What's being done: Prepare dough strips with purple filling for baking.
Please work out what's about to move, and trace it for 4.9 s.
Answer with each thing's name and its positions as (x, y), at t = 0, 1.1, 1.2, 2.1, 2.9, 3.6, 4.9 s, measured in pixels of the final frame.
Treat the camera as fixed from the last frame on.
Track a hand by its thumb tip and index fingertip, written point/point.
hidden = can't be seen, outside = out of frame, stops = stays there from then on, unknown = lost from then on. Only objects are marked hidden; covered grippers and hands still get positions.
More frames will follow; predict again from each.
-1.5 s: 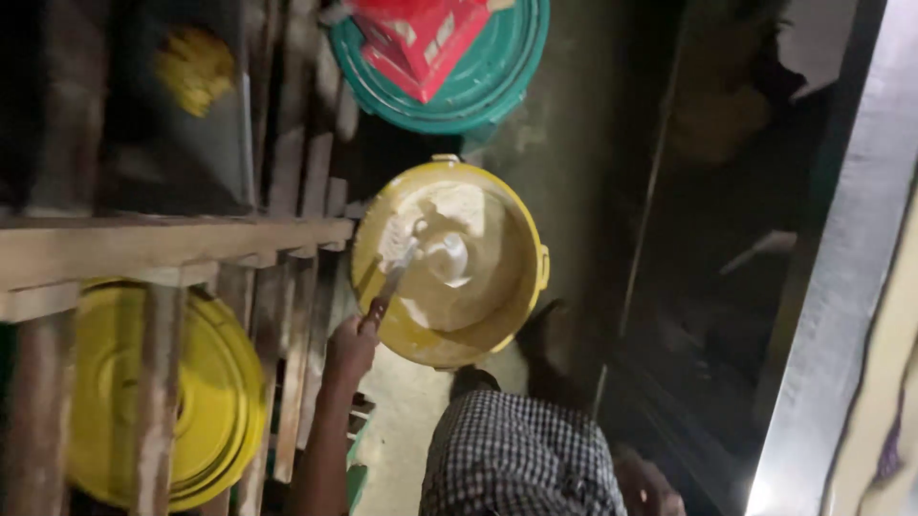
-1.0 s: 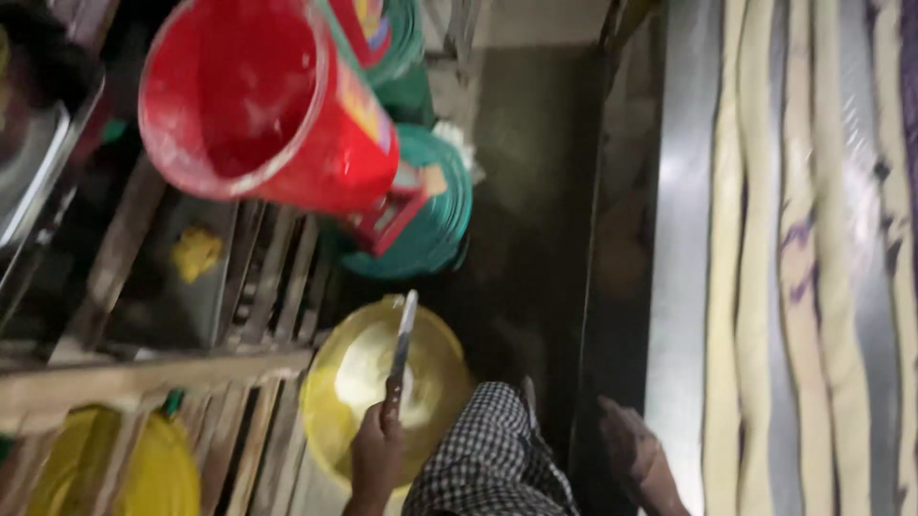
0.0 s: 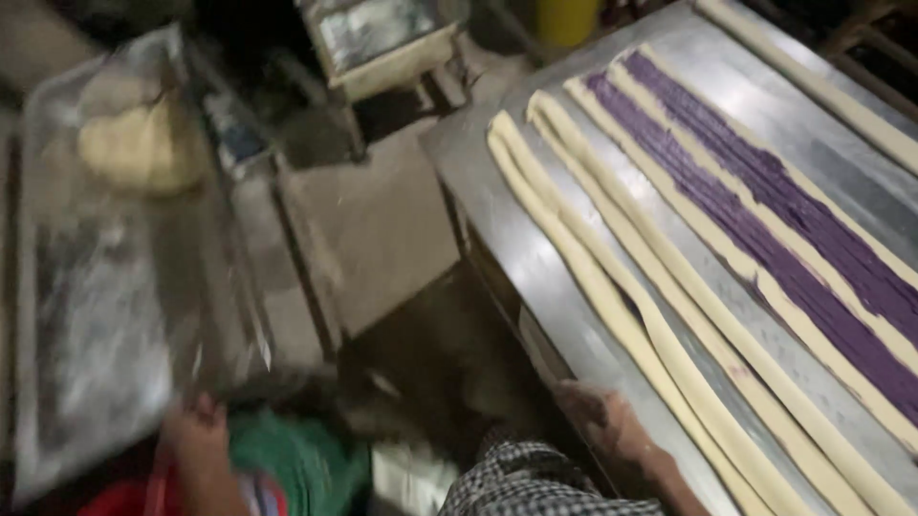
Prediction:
long dough strip with purple filling: (753, 241) (753, 241) (753, 241) (684, 304) (693, 311) (724, 311) (755, 338)
left hand: (178, 399)/(188, 391) (553, 85)/(552, 82) (572, 84)/(572, 82) (607, 61)/(598, 75) (595, 77)/(597, 82) (590, 73)/(595, 71) (602, 113)/(624, 98)
right hand: (585, 415)/(560, 386) (531, 213)/(537, 189) (536, 211)/(543, 187) (625, 90)/(629, 78) (610, 96)/(606, 85) (610, 101)/(607, 86) (642, 132)/(640, 111)

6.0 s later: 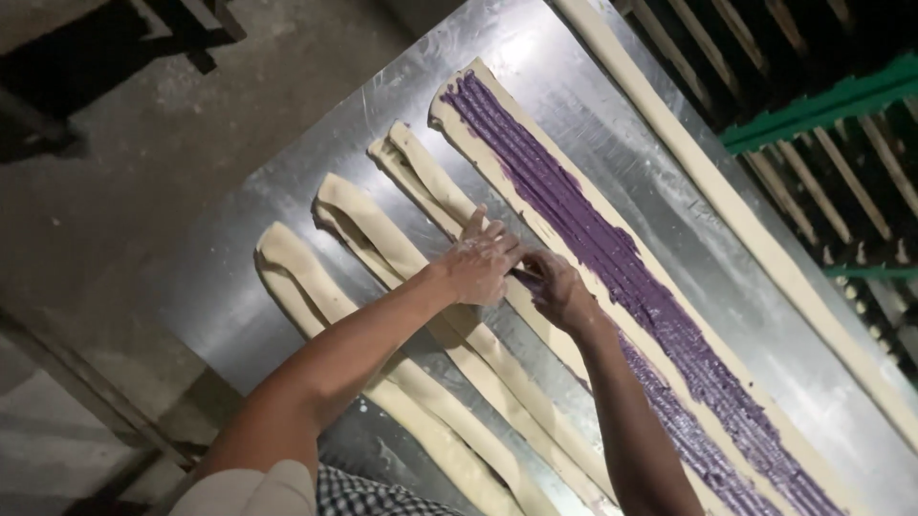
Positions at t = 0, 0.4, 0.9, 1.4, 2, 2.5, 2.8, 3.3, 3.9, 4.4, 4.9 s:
long dough strip with purple filling: (552, 327) (550, 321) (568, 341) (585, 367) (591, 377) (624, 411) (641, 429) (663, 459) (676, 476) (689, 487) (703, 489)
left hand: (499, 284)/(518, 244) (516, 308)/(534, 271) (528, 321)/(551, 291) (552, 368)/(574, 330) (550, 363)/(581, 338) (588, 417)/(611, 387) (605, 415)/(613, 400) (624, 441)/(650, 420) (650, 457)/(673, 437) (653, 486)/(676, 451) (679, 486)/(684, 467)
right hand: (537, 286)/(530, 258) (547, 292)/(546, 275) (572, 323)/(561, 298) (595, 348)/(596, 331) (618, 377)/(608, 350) (645, 406)/(635, 381) (648, 419)/(654, 395) (678, 461)/(677, 434) (697, 483)/(694, 466) (727, 508)/(704, 476) (727, 493)/(719, 468)

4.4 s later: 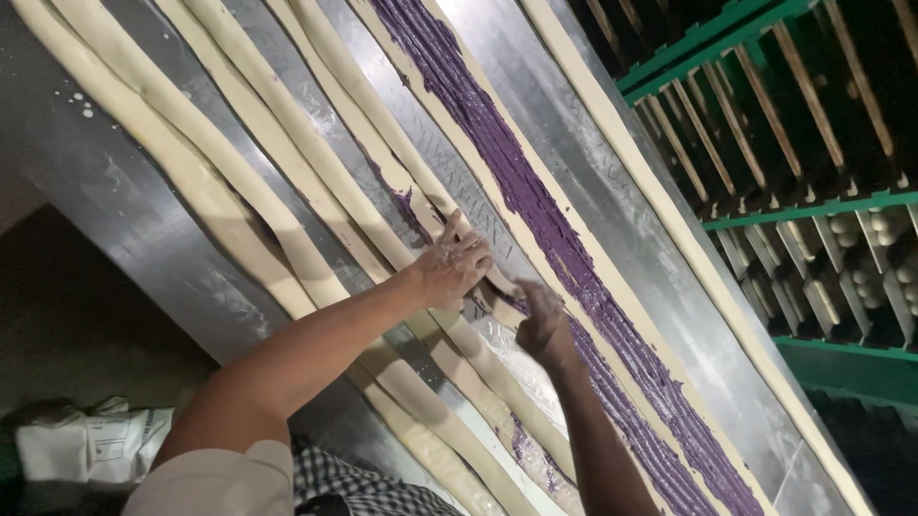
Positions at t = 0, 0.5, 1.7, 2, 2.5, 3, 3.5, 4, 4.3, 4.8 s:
long dough strip with purple filling: (499, 295) (520, 313) (548, 361) (562, 358) (571, 367) (599, 401) (613, 420) (628, 432) (633, 439) (648, 455)
left hand: (463, 293)/(488, 257) (495, 307)/(504, 293) (530, 346)/(539, 332) (547, 349)/(541, 343) (545, 361)/(552, 349) (576, 395)/(588, 377) (587, 407)/(597, 390) (604, 420)/(608, 411) (611, 430)/(617, 417) (627, 438)/(632, 429)
right hand: (535, 319)/(514, 284) (543, 319)/(535, 291) (570, 374)/(562, 343) (584, 367)/(580, 335) (596, 387)/(587, 352) (602, 409)/(616, 370) (620, 434)/(628, 403) (647, 455)/(637, 422) (649, 453)/(648, 427) (661, 455)/(666, 432)

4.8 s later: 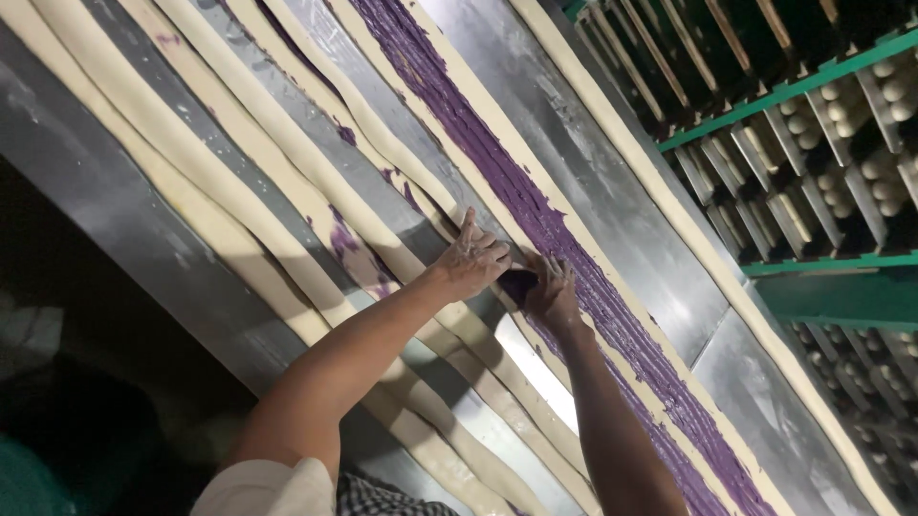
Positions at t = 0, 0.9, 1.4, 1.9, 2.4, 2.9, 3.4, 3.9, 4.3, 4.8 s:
long dough strip with purple filling: (514, 284) (536, 309) (535, 327) (556, 342) (576, 363) (582, 377) (608, 398) (612, 412) (630, 424) (643, 444)
left hand: (492, 269)/(500, 261) (510, 291)/(525, 285) (519, 302)/(534, 297) (532, 324)/(547, 317) (547, 350)/(566, 338) (555, 358)/(568, 347) (576, 371)/(594, 367) (589, 399)/(604, 392) (594, 422)/(620, 399) (614, 417)/(626, 412)
right hand: (526, 281)/(527, 250) (559, 306)/(549, 291) (548, 336)/(539, 319) (565, 343)/(569, 324) (587, 366)/(584, 350) (603, 384)/(605, 370) (632, 395)/(624, 380) (616, 425)/(624, 416) (657, 422)/(650, 409) (656, 458)/(655, 441)

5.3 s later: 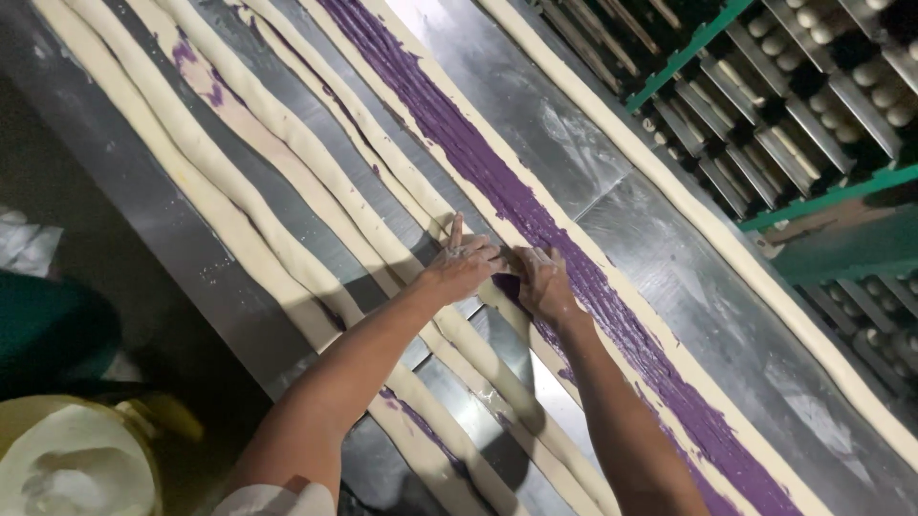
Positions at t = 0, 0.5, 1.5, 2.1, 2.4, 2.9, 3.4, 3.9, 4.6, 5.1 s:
long dough strip with purple filling: (505, 284) (504, 287) (550, 328) (561, 352) (587, 374) (598, 397) (624, 418) (642, 431) (669, 466) (693, 493)
left hand: (479, 270)/(500, 262) (480, 269)/(497, 266) (515, 312)/(541, 307) (548, 334)/(550, 337) (559, 347)/(579, 345) (574, 375)/(589, 368) (597, 390)/(618, 388) (615, 407)/(634, 402) (640, 446)/(663, 436) (651, 468)/(678, 455)
right hand: (516, 271)/(512, 254) (512, 288)/(511, 253) (553, 337)/(559, 298) (557, 363)/(571, 326) (620, 374)/(610, 340) (619, 414)/(621, 375) (646, 416)/(646, 383) (670, 440)/(662, 402) (695, 468)/(692, 435) (723, 502)/(716, 464)

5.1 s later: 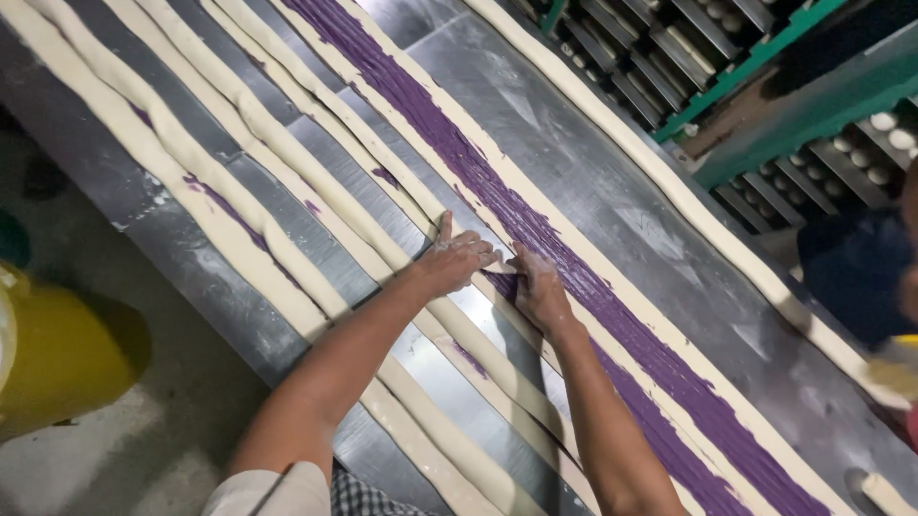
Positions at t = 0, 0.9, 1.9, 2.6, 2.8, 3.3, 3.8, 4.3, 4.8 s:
long dough strip with purple filling: (501, 282) (522, 309) (567, 360) (576, 374) (592, 383) (598, 397) (620, 417) (631, 424) (514, 314)
left hand: (467, 268)/(493, 256) (506, 295)/(524, 292) (541, 346)/(570, 333) (552, 359)/(570, 352) (557, 358)/(578, 351) (573, 374)/(589, 367) (590, 426)/(615, 390) (605, 431)/(628, 400) (620, 454)/(652, 424)
right hand: (523, 283)/(512, 244) (540, 314)/(534, 282) (590, 358)/(581, 330) (589, 388)/(587, 349) (614, 387)/(606, 347) (619, 404)/(609, 365) (641, 416)/(630, 376) (661, 423)/(653, 390) (668, 431)/(663, 400)

